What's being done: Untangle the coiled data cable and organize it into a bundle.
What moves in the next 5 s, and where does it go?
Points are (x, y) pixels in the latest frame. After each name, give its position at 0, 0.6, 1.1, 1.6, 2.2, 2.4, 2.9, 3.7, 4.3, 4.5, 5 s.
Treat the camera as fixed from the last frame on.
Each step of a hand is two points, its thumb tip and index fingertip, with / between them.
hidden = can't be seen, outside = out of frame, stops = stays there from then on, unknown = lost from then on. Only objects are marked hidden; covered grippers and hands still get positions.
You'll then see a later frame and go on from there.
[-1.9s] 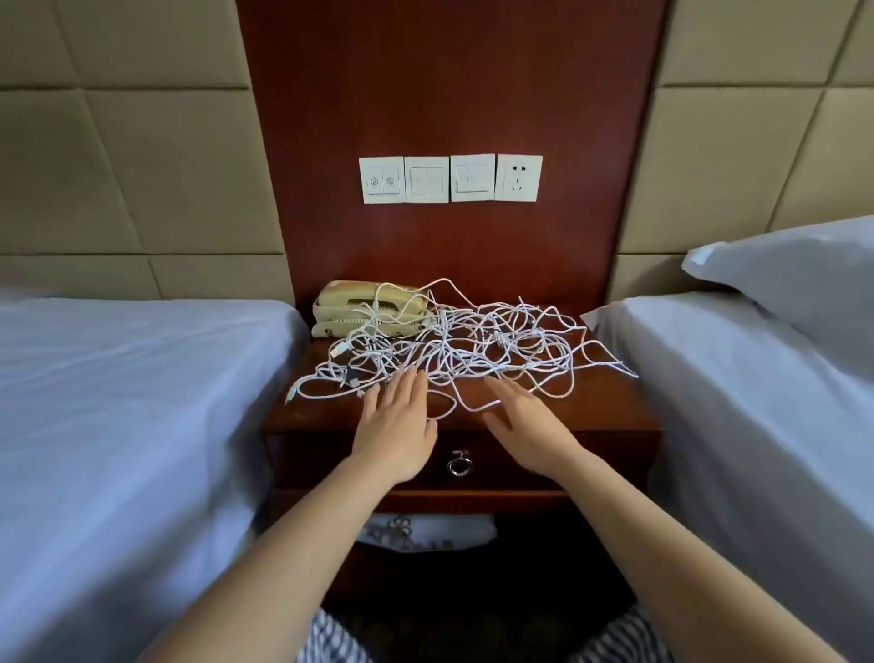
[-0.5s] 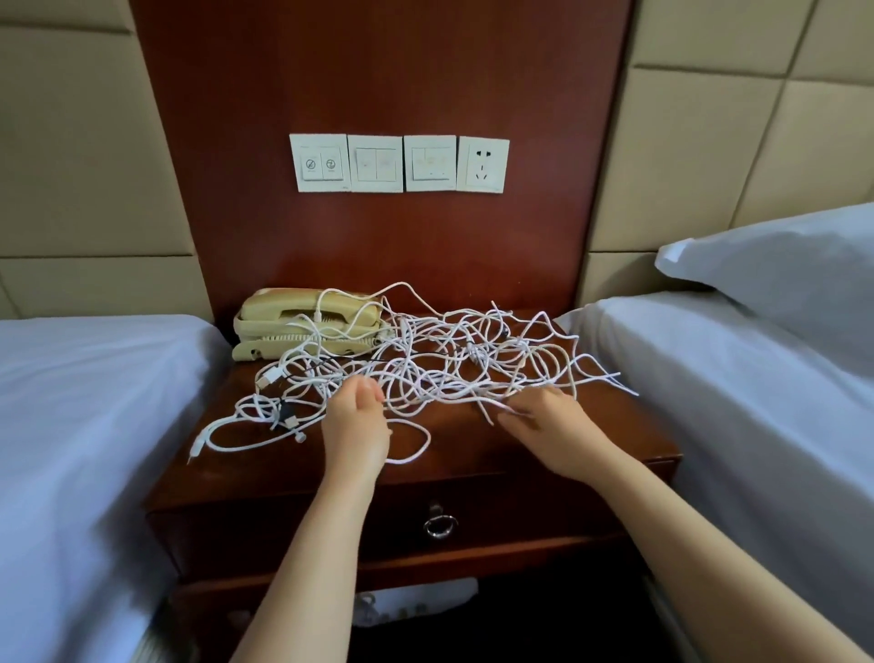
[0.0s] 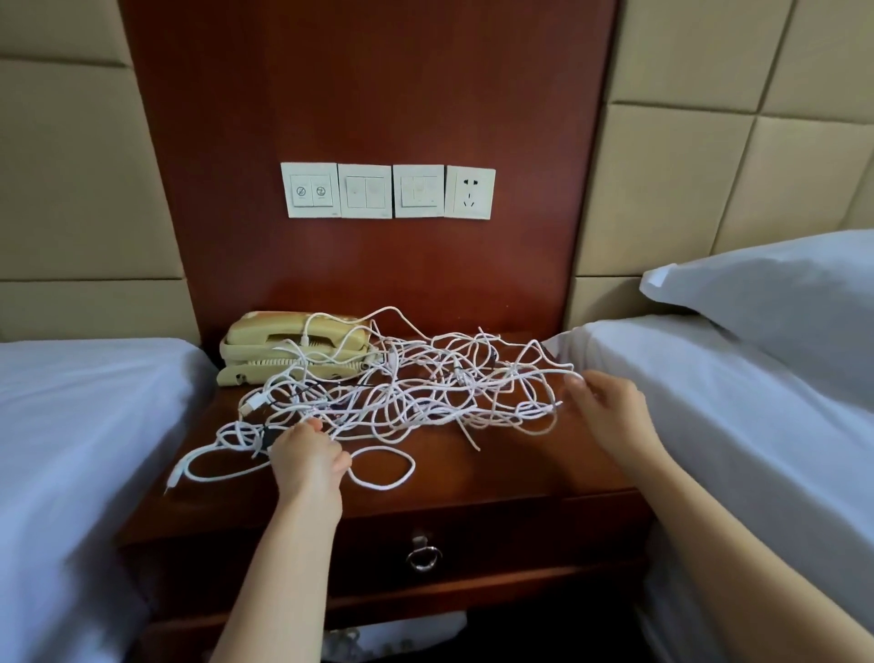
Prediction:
tangled white data cable: (403, 399) (394, 406) (381, 408) (406, 406) (404, 405) (396, 405) (390, 410) (407, 409) (405, 404) (402, 410) (410, 409)
left hand: (316, 430)/(322, 422) (317, 444)/(326, 441) (326, 424)/(335, 446) (378, 399)/(389, 431) (403, 418)/(398, 468) (383, 402)/(375, 446) (357, 402)/(369, 439) (422, 434)/(431, 464) (404, 405)/(413, 429) (390, 408)/(408, 423) (423, 421)/(451, 449)
right hand: (568, 375)/(569, 403) (492, 439)/(490, 435) (420, 436)/(442, 357) (406, 461)/(418, 491) (445, 419)/(435, 446) (418, 457)/(436, 486) (386, 497)/(405, 519) (421, 420)/(432, 439) (424, 471)/(434, 497) (412, 498)/(417, 515) (435, 416)/(442, 446)

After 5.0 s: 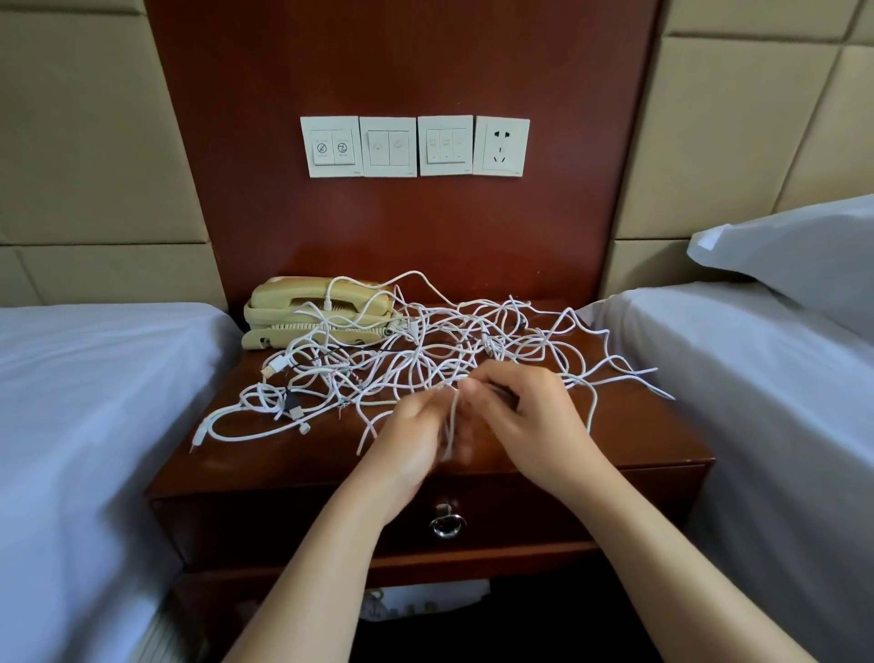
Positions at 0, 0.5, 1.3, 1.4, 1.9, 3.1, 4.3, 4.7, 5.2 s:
tangled white data cable: (434, 372) (437, 372) (426, 372) (427, 372) (427, 370) (400, 367) (370, 354) (360, 345) (358, 368)
left hand: (448, 386)/(478, 416) (452, 368)/(481, 438) (402, 366)/(422, 391) (402, 367)/(420, 391) (452, 379)/(462, 421) (309, 355)/(311, 381) (280, 321)/(296, 341) (282, 314)/(300, 343) (338, 311)/(355, 324)
right hand: (461, 380)/(468, 412) (465, 370)/(476, 407) (428, 461)/(447, 478) (424, 467)/(465, 481) (448, 380)/(450, 420) (514, 323)/(511, 329) (479, 317)/(491, 341) (426, 237)/(425, 265) (366, 359)/(388, 373)

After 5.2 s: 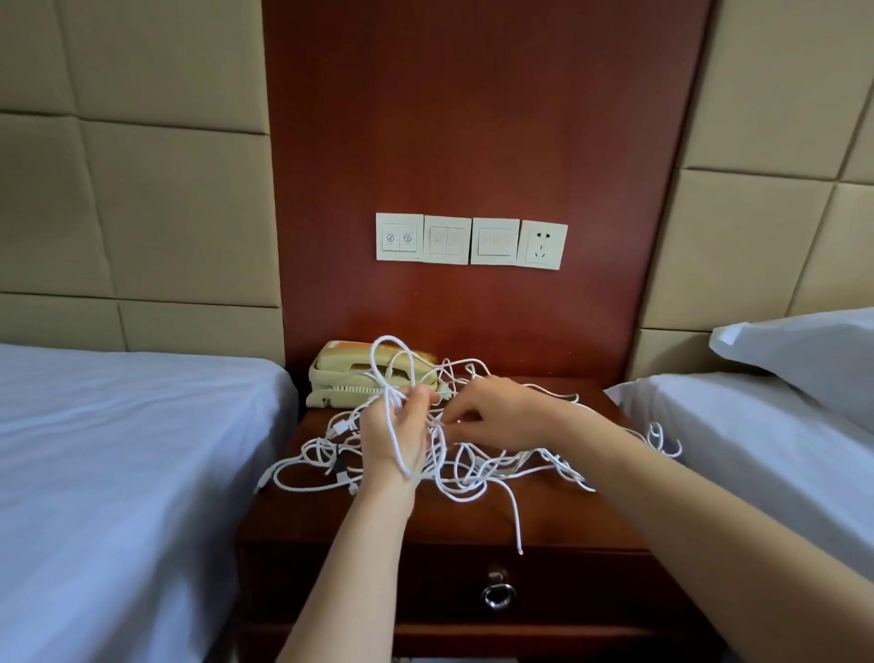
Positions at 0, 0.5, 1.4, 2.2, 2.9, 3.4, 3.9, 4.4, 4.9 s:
tangled white data cable: (434, 437) (449, 417) (462, 422) (465, 422) (467, 427) (469, 425) (460, 430) (511, 436) (522, 440)
left hand: (420, 386)/(436, 399) (380, 384)/(404, 404) (462, 384)/(474, 399) (415, 379)/(438, 394) (424, 384)/(438, 404) (451, 386)/(467, 405) (410, 401)/(427, 413) (504, 408)/(505, 423) (499, 413)/(495, 401)
right hand: (441, 430)/(459, 444) (535, 367)/(549, 386) (467, 417)/(477, 437) (522, 383)/(524, 393) (510, 365)/(511, 383) (488, 397)/(505, 408) (529, 387)/(525, 397) (568, 416)/(557, 420) (567, 414)/(560, 415)

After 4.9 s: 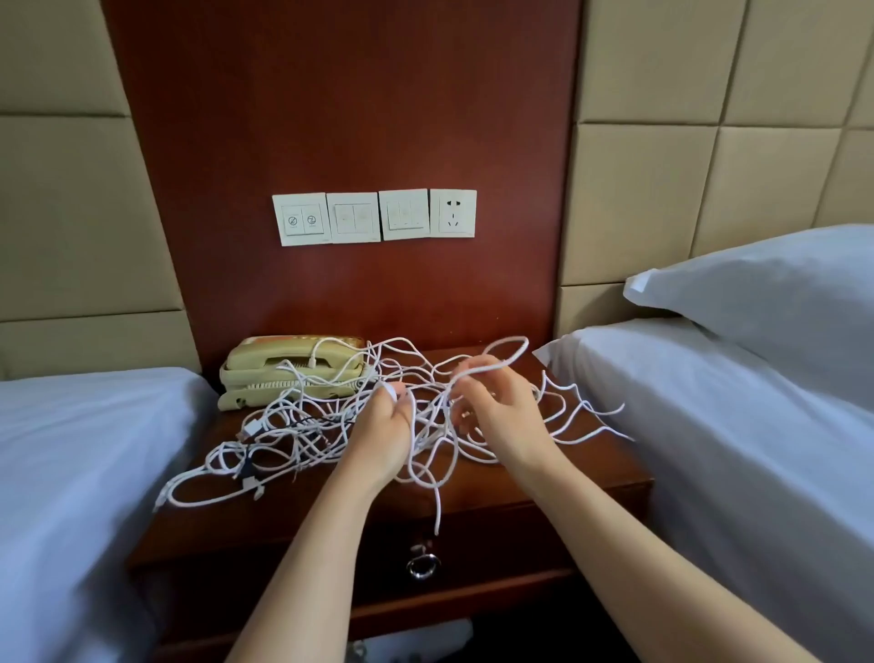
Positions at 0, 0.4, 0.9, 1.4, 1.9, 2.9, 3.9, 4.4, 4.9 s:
tangled white data cable: (426, 413) (396, 416) (388, 424) (387, 425) (382, 421) (374, 431) (392, 432) (387, 422) (383, 428)
left hand: (404, 389)/(404, 378) (369, 405)/(371, 429) (357, 417)/(365, 434) (346, 420)/(361, 437) (369, 415)/(373, 455) (345, 405)/(378, 425) (386, 399)/(424, 469) (355, 396)/(396, 434) (345, 402)/(384, 427)
right hand: (463, 381)/(454, 382) (481, 379)/(486, 381) (469, 408)/(468, 403) (438, 408)/(418, 402) (405, 407)/(406, 436) (379, 497)/(415, 511) (407, 421)/(435, 451) (409, 467)/(413, 501) (385, 460)/(407, 485)

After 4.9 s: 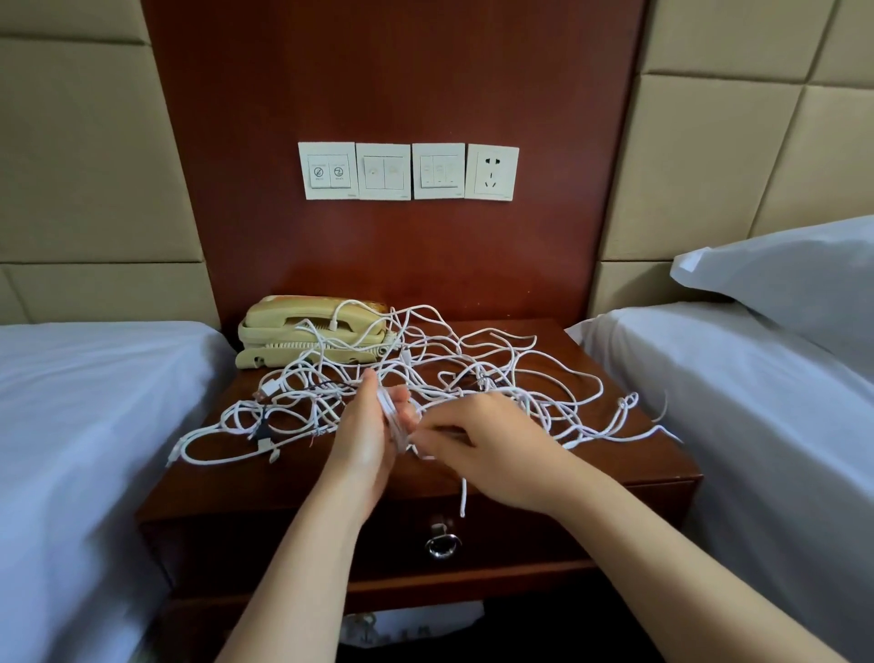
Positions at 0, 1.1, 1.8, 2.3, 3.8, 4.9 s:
tangled white data cable: (410, 396) (420, 389) (421, 392) (410, 393) (402, 386) (389, 402)
left hand: (369, 366)/(410, 396) (420, 385)/(423, 424) (346, 375)/(361, 402) (320, 382)/(332, 403) (328, 361)/(345, 385) (364, 376)/(389, 388)
right hand: (412, 431)/(435, 460) (476, 393)/(512, 421) (558, 355)/(555, 355) (561, 358)/(555, 369) (483, 374)/(485, 389) (384, 450)/(402, 480)

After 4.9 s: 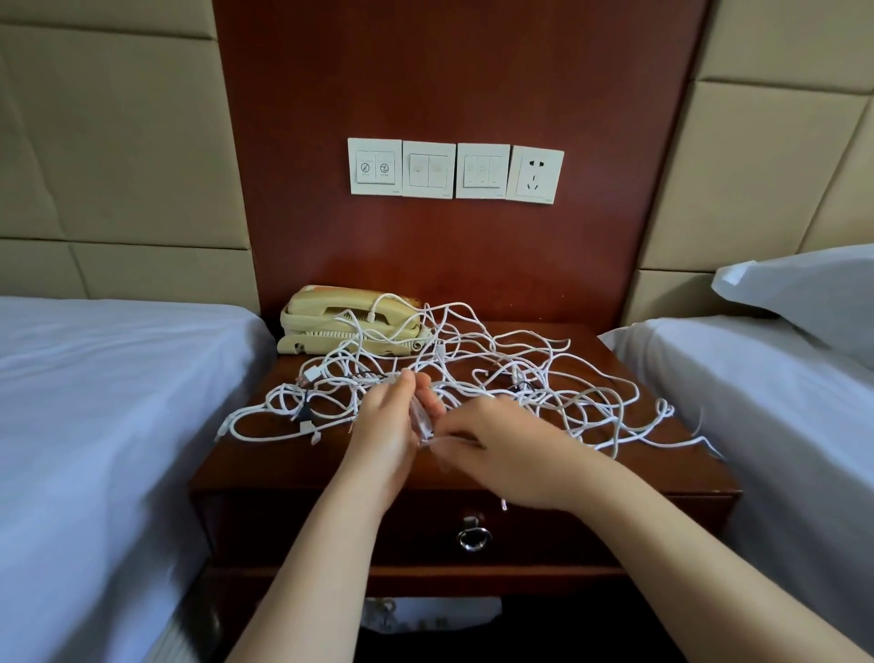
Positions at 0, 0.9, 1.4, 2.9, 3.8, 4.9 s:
tangled white data cable: (434, 394) (455, 404) (450, 396) (472, 407) (450, 376) (474, 382)
left hand: (408, 367)/(433, 380) (449, 366)/(490, 416) (396, 351)/(436, 379) (464, 355)/(512, 439) (443, 365)/(442, 402) (487, 382)/(482, 416)
right hand: (429, 439)/(447, 469) (480, 413)/(490, 447) (452, 459)/(494, 475) (478, 397)/(517, 407) (515, 351)/(526, 373) (521, 418)/(517, 411)

